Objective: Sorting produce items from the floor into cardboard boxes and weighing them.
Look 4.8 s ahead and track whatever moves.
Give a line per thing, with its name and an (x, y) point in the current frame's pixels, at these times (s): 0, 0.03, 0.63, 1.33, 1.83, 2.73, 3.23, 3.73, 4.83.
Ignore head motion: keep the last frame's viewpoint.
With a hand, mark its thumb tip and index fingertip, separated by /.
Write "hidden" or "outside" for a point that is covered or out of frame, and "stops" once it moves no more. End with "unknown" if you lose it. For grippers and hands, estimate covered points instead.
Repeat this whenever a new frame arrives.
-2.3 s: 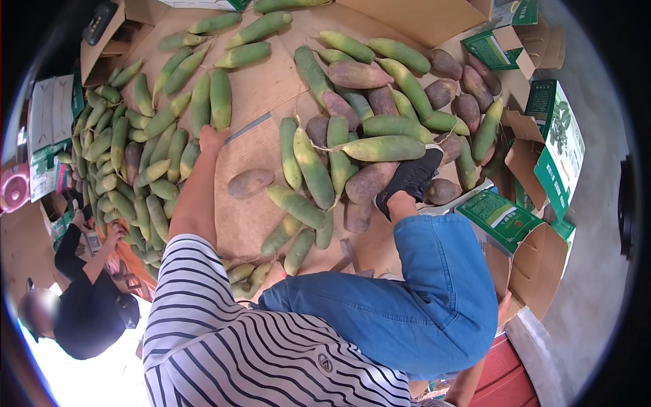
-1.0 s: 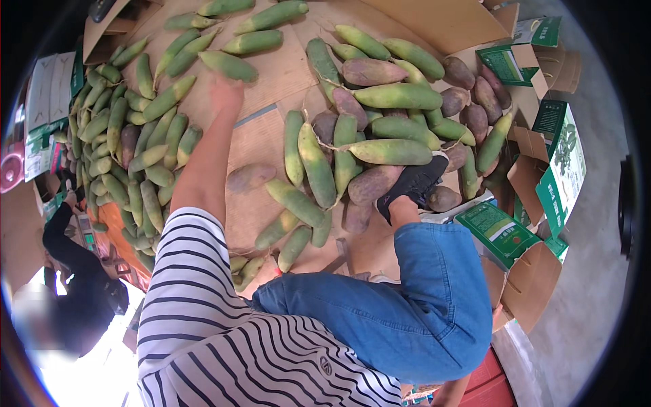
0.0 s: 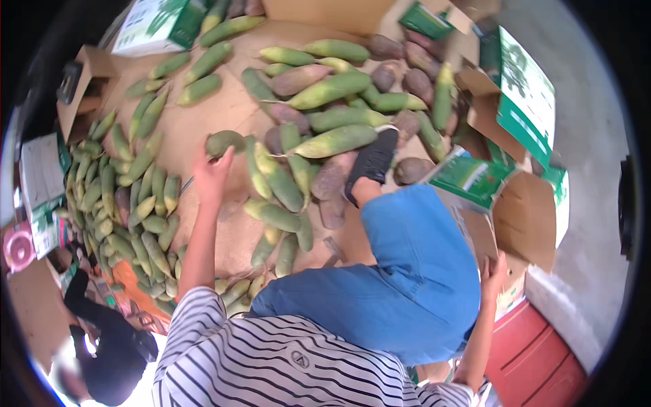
green radish: (225, 143) (226, 142) (505, 254) hidden hidden hidden hidden hidden hidden
oval purple radish: (228, 209) (228, 209) (228, 209) (231, 194) (358, 154) (481, 234) stops
long pale green radish: (336, 141) (336, 141) (336, 141) (336, 141) (332, 136) (326, 127) (497, 193) (486, 205) (486, 205)
large purple radish: (333, 176) (333, 176) (333, 176) (333, 176) (333, 176) (333, 176) (330, 165) (328, 155) (529, 227)
green and white cardboard produce box: (493, 209) (491, 204) (500, 211) (499, 207) (496, 208) (503, 230) (501, 234) (505, 226) (507, 228)
left hand: (236, 156)/(218, 135) (238, 156)/(217, 134) (512, 231)/(513, 205) (237, 213)/(217, 198) (375, 205)/(360, 157) (311, 157)/(306, 130) (483, 218)/(512, 193) (344, 173)/(335, 152) (530, 273)/(554, 243)
right hand: (490, 258)/(495, 253) (489, 257)/(494, 251) (484, 253)/(489, 247) (489, 251)/(493, 246) (483, 253)/(490, 247) (476, 261)/(481, 256) (479, 257)/(482, 253) stops

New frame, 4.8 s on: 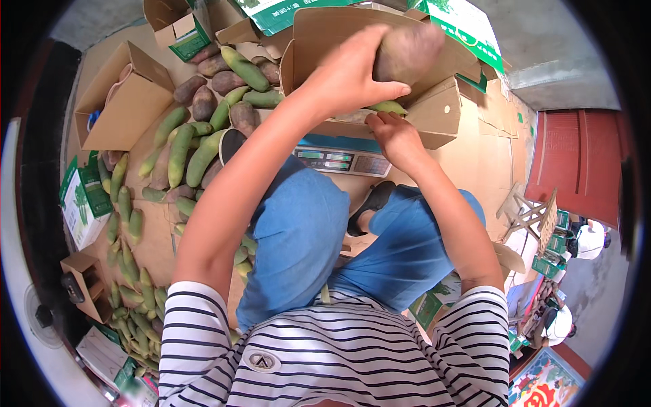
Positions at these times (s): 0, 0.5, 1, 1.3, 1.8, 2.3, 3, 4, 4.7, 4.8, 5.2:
large purple radish: (407, 53) (391, 99) stops
long green radish: hidden hidden (209, 210) (209, 210) (155, 112) (345, 107) stops
green and white cardboard produce box: (376, 81) (375, 88) (357, 88) (367, 85) (372, 86) (374, 91) (372, 105) (387, 96) (371, 84) (374, 85) (386, 82)
green cardboard box of radishes: hidden hidden hidden hidden hidden hidden hidden (510, 272) (478, 267) (474, 274) (523, 286)
left hand: (403, 88)/(388, 30) (225, 186)/(223, 179) (220, 219)/(206, 223) (211, 205)/(195, 218) (231, 101)/(178, 81) (313, 194)/(320, 149) (265, 203)/(263, 173) (368, 160)/(400, 128) (358, 135)/(394, 114) (366, 127)/(396, 111) (373, 124)/(383, 109)
right hand: (381, 135)/(375, 126) (385, 134)/(377, 123) (377, 131)/(382, 117) (370, 135)/(375, 120) (374, 138)/(381, 128) (373, 139)/(377, 128) (369, 122)/(377, 112) (486, 165)/(485, 164) (461, 276)/(461, 276) (457, 286)/(457, 285) (479, 224)/(480, 225)

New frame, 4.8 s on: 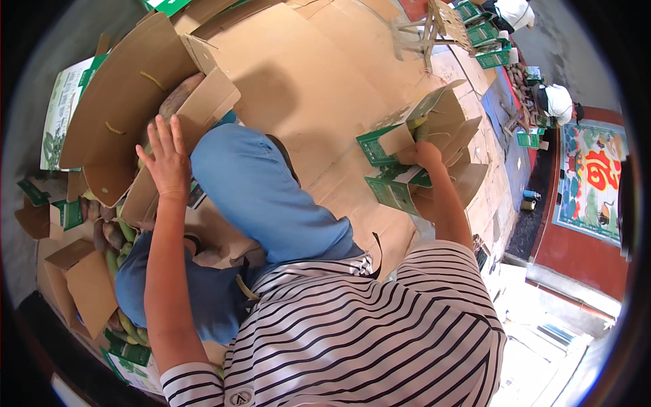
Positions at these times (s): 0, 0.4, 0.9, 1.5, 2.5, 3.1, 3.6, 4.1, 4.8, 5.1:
green and white cardboard produce box: (148, 120) (142, 115) (135, 126) (319, 61) (367, 91) (367, 91) (367, 91) (367, 91) hidden hidden
green and white cardboard produce box: (64, 112) (64, 112) (64, 112) (64, 112) (64, 112) (67, 125) (60, 140) (94, 189) (108, 162) (118, 150)
green cardboard box of radishes: (410, 130) (416, 118) (416, 118) (416, 118) (416, 118) hidden hidden hidden hidden hidden
left hand: (177, 146)/(173, 116) (164, 150)/(157, 134) (172, 142)/(171, 138) (280, 69)/(287, 63) (226, 151)/(213, 132) (205, 187)/(194, 172) (212, 189)/(198, 178) (198, 174)/(188, 168) (193, 156)/(187, 155) (201, 148)/(196, 146)
right hand: (413, 152)/(414, 150) (353, 92)/(357, 92) (125, 69)/(119, 55) (379, 46)/(387, 50) (336, 33)/(341, 37) (93, 119)/(106, 118) (85, 82)/(88, 85) (167, 128)/(163, 121) (182, 140)/(142, 120) (182, 122)/(169, 115)

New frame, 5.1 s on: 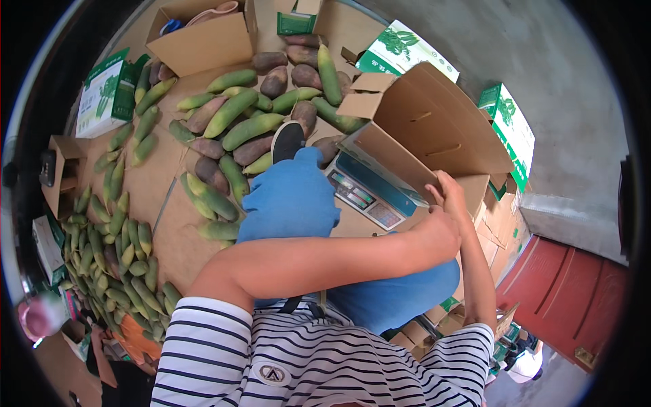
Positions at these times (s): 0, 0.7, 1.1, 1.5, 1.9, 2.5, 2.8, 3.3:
green and white cardboard produce box: (422, 137) (428, 150) (427, 148) (426, 142) (417, 132) (425, 148) (424, 149) (424, 170)
thick green radish with yellow tip: (213, 197) (213, 197) (220, 189) (233, 172) (483, 148) hidden hidden hidden
left hand: (440, 243)/(439, 236) (280, 192)/(280, 177) (235, 189)/(219, 200) (253, 184)/(244, 176) (446, 166)/(464, 122) (417, 159)/(424, 144) (350, 192)/(351, 171) (332, 228)/(336, 209)
right hand: (428, 189)/(433, 176) (438, 192)/(441, 185) (443, 197)/(446, 185) (437, 194)/(439, 181) (436, 194)/(438, 184) (434, 196)/(438, 185) (433, 196)/(436, 186) (535, 237)/(544, 208)

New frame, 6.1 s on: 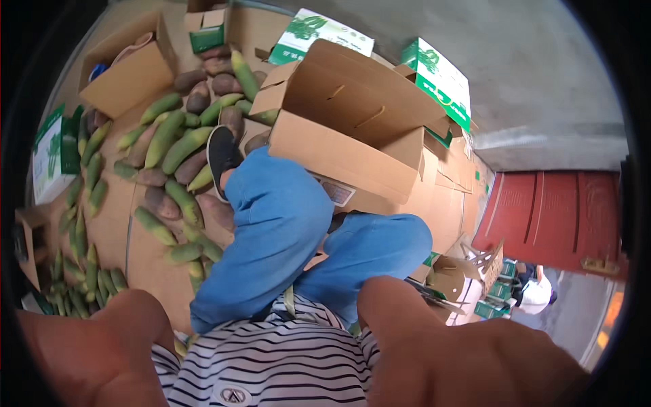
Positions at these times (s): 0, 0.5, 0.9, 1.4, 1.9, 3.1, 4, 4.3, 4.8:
green and white cardboard produce box: (346, 122) (346, 122) (346, 122) (346, 122) (353, 125) (357, 127) (349, 127) (350, 123) (359, 119)
green radish with pale tip: (184, 252) (184, 252) (184, 252) (184, 252) (191, 251) (348, 124) hidden hidden hidden
green radish with yellow tip: (156, 226) (156, 226) (156, 226) (156, 226) (156, 226) (156, 226) (163, 220) (162, 219) (368, 127)
left hand: (102, 370)/(52, 329) (100, 322)/(59, 278) (96, 313)/(67, 280) (128, 295)/(81, 265) (193, 261)/(186, 247) (365, 134)/(362, 113) (179, 224)/(178, 231) (175, 223)/(179, 224) (363, 135)/(361, 113)

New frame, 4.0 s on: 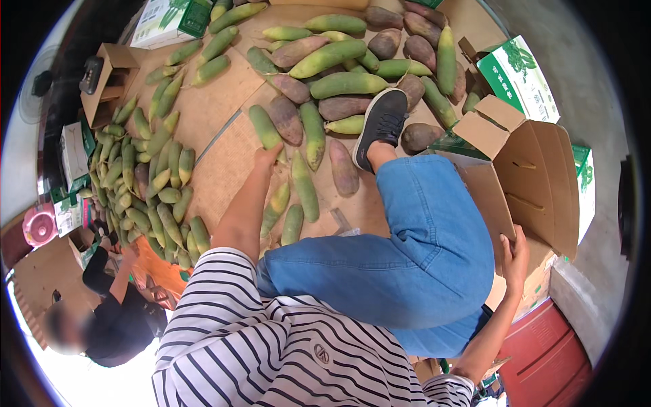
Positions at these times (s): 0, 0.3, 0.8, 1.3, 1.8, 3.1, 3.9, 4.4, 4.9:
green and white cardboard produce box: (514, 188) (517, 185) (522, 185) (516, 185) (522, 188) (516, 191) (523, 191) (528, 225) (528, 225)
green radish with yellow tip: (267, 131) (272, 136) (549, 236) hidden hidden hidden hidden hidden hidden
yellow-green radish: (275, 209) (275, 209) (275, 209) (279, 205) (283, 202) (516, 222) hidden hidden hidden
slender green radish: (304, 186) (304, 186) (304, 186) (304, 186) (304, 186) (304, 186) (312, 185) (339, 59) hidden
left hand: (281, 143)/(274, 148) (283, 147)/(285, 149) (534, 227)/(548, 209) (300, 209)/(296, 194) (283, 219)/(270, 206) (511, 229)/(528, 199) (320, 185)/(307, 183) (320, 76)/(321, 36) (533, 186)/(550, 155)
right hand: (506, 235)/(509, 226) (506, 234)/(510, 225) (507, 235)/(511, 224) (507, 233)/(510, 225) (507, 234)/(511, 225) (498, 236)/(506, 228) (503, 240)/(510, 231) (444, 386)/(451, 361) (524, 277)/(540, 257)

